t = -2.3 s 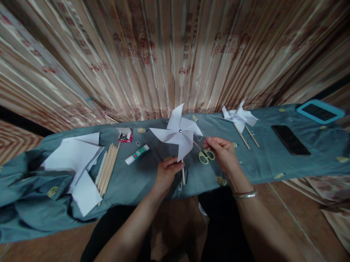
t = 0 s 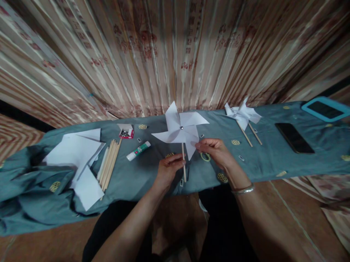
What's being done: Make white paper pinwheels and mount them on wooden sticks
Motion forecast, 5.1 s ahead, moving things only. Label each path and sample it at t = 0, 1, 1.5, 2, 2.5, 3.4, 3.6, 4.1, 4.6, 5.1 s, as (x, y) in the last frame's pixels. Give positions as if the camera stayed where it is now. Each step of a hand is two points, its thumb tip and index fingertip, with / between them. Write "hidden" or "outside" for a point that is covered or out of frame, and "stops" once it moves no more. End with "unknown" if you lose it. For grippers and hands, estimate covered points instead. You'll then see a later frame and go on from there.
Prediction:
white paper pinwheel on wooden stick: (182, 131) (186, 132) (187, 133) (184, 131) (180, 130) (180, 129) (181, 129) (182, 128) (175, 122) (192, 112)
left hand: (188, 161)/(186, 156) (190, 164)/(188, 159) (191, 164)/(188, 158) (189, 162)/(186, 156) (187, 160)/(183, 154) (187, 160)/(185, 154) (187, 160)/(185, 154) (189, 160)/(186, 154) (187, 156)/(182, 149) (190, 156)/(186, 149)
right hand: (193, 146)/(198, 151) (219, 128)/(219, 132) (210, 133)/(211, 134) (204, 137)/(206, 138) (197, 142)/(200, 145) (186, 150)/(190, 154) (185, 151)/(187, 154) (184, 153)/(186, 156) (183, 165)/(184, 169) (197, 155)/(197, 158)

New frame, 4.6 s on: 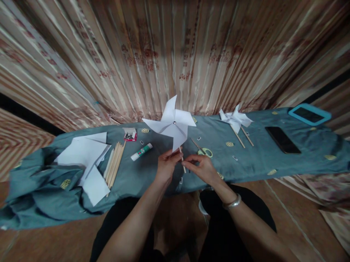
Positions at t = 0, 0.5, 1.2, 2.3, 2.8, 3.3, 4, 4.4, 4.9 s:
white paper pinwheel on wooden stick: (175, 125) (189, 117) (225, 117) (220, 121) stops
square white paper sheet: (83, 151) (83, 151) (83, 151) (83, 151) (83, 151) (84, 154) (141, 129) (169, 155) (183, 163)
left hand: (185, 154)/(181, 148) (188, 154)/(184, 148) (183, 157)/(180, 151) (175, 162)/(175, 159) (176, 162)/(178, 159) (177, 164)/(184, 170) (183, 174)/(189, 171) (178, 175)/(178, 158) (180, 176)/(185, 175)
right hand: (182, 163)/(183, 166) (194, 154)/(195, 157) (231, 138)/(233, 140) (197, 146)/(198, 148) unknown

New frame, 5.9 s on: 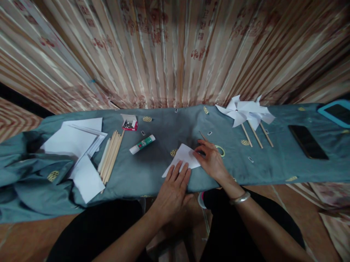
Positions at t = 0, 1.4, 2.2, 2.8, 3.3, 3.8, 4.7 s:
square white paper sheet: (183, 159) (187, 161) (182, 160) (186, 167) (192, 171) (192, 167) (191, 166)
left hand: (192, 195)/(192, 171) (166, 204)/(171, 184) (168, 164)/(162, 152) (177, 166)/(160, 147) (170, 176)/(186, 166) (178, 175)/(180, 174) (201, 194)/(197, 169)
right hand: (195, 152)/(194, 152) (218, 158)/(220, 144) (201, 162)/(195, 164) (211, 174)/(200, 168) (200, 183)/(192, 180) (206, 175)/(205, 181) (204, 170)/(203, 167)

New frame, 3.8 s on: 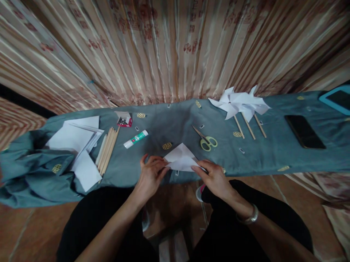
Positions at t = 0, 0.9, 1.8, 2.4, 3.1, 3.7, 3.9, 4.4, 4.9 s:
square white paper sheet: (182, 159) (182, 159) (182, 158) (182, 157) (182, 158) (182, 159) (182, 158) (179, 158) (174, 151)
left hand: (168, 166)/(171, 166) (190, 184)/(187, 161) (191, 183)/(185, 158) (189, 182)/(185, 158) (183, 182)/(180, 159) (161, 189)/(157, 166) (159, 182)/(153, 160) (158, 165)/(153, 151) (173, 164)/(171, 168)
right hand: (193, 166)/(193, 171) (194, 162)/(193, 159) (193, 160)/(193, 158) (188, 164)/(192, 153) (189, 165)/(193, 151) (214, 167)/(209, 157) (209, 165)/(204, 158) (206, 164)/(203, 165) (205, 152)/(202, 152)

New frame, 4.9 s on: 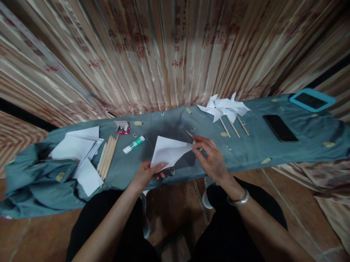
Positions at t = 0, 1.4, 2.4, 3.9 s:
square white paper sheet: (168, 152) (164, 134) (161, 129) (161, 129)
green-handled scissors: (193, 138) (180, 155) (184, 156) (184, 157)
left hand: (168, 162)/(167, 167) (152, 137)/(151, 140) stops
right hand: (194, 150)/(192, 150) (181, 158)/(178, 156) (185, 163)/(178, 160) (184, 165)/(178, 161)

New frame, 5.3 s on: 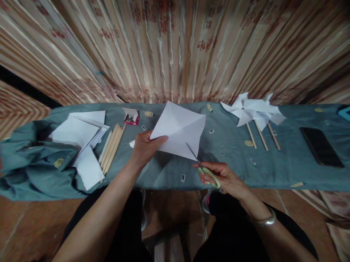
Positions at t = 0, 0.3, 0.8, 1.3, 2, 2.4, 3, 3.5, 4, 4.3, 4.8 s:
square white paper sheet: (180, 130) (180, 130) (182, 132) (184, 134) (185, 135) (186, 137) (186, 136) (175, 127) (194, 160) (195, 147) (184, 135)
green-handled scissors: (201, 167) (201, 167) (202, 166) (202, 166) (203, 165) (204, 166) (203, 165) (209, 166) (219, 145) (222, 140) (209, 138)
left hand: (168, 137)/(166, 137) (169, 138)/(166, 137) (171, 141)/(170, 138) (174, 142)/(172, 140) (175, 144)/(173, 141) (175, 145)/(174, 142) (175, 144)/(173, 143) (166, 137)/(163, 135) (182, 159)/(180, 159) (178, 141)/(176, 131) (196, 151)/(192, 139)
right hand: (201, 176)/(193, 168) (200, 176)/(193, 167) (201, 176)/(194, 168) (200, 175)/(199, 175) (201, 175)/(199, 175) (200, 175)/(199, 174) (199, 175)/(199, 175) (214, 177)/(203, 170) (210, 155)/(211, 141) (210, 148)/(212, 140) (196, 143)/(200, 136)

